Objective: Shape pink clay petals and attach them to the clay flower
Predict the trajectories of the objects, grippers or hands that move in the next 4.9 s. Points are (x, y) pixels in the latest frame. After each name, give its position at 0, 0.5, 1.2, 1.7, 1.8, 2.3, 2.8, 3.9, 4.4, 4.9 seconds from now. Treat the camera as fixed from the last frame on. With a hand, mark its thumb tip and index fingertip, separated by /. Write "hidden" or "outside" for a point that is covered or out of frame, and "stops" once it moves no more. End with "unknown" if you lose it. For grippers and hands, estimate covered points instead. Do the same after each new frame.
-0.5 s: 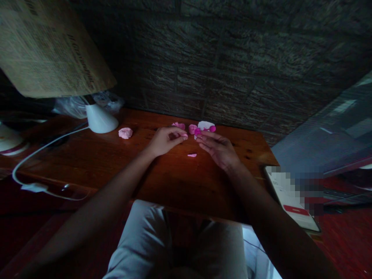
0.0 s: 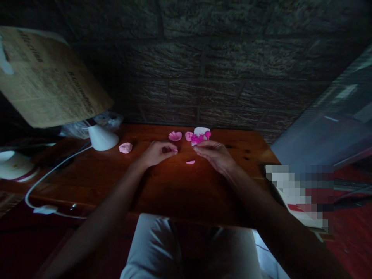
small pink clay lump: (176, 150) (180, 152) (171, 148) (168, 148) (167, 148) (164, 148) stops
left hand: (178, 153)/(178, 152) (180, 153)/(181, 153) (171, 148)/(171, 149) (170, 142)/(169, 143) (177, 144)/(176, 144) (192, 162)/(193, 162) (191, 160)/(193, 160) stops

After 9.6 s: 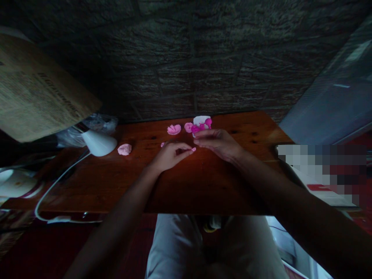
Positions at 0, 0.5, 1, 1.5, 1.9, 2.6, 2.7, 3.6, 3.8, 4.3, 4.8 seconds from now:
right hand: (194, 143)/(194, 136) (195, 143)/(196, 137) (195, 143)/(194, 137) (194, 146)/(193, 138) (191, 143)/(191, 146) (190, 142)/(193, 150) (190, 141)/(192, 149) (191, 142)/(191, 147) (191, 142)/(192, 148) (192, 144)/(190, 143) (191, 144)/(193, 148)

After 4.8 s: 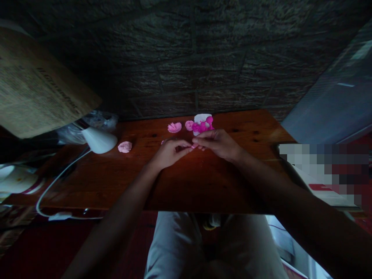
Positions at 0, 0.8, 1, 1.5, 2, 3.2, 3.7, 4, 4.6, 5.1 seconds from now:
pink clay flower bud: (194, 146) (193, 147) (194, 147) (193, 147) (193, 147) (193, 147) (177, 125) (185, 130) stops
left hand: (191, 150)/(194, 148) (192, 150)/(195, 148) (192, 150)/(195, 148) (192, 150)/(195, 149) (192, 150)/(195, 149) (192, 150)/(194, 149) (181, 130)/(181, 128) (187, 135)/(187, 131) stops
right hand: (191, 142)/(193, 146) (194, 140)/(194, 138) (194, 140)/(193, 138) (192, 142)/(192, 143) (194, 139)/(193, 140) (194, 140)/(194, 140) (196, 135)/(195, 134) (195, 135)/(193, 135) (197, 133)/(196, 129) (197, 134)/(196, 129)

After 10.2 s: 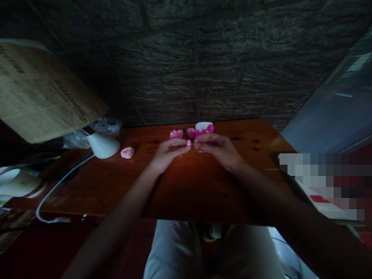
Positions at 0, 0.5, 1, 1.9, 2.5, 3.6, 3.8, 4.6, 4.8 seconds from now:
right hand: (195, 145)/(196, 140) (194, 147)/(197, 142) (193, 147)/(196, 143) (193, 146)/(194, 143) (193, 145)/(193, 143) (192, 147)/(190, 150) (192, 148)/(190, 149) stops

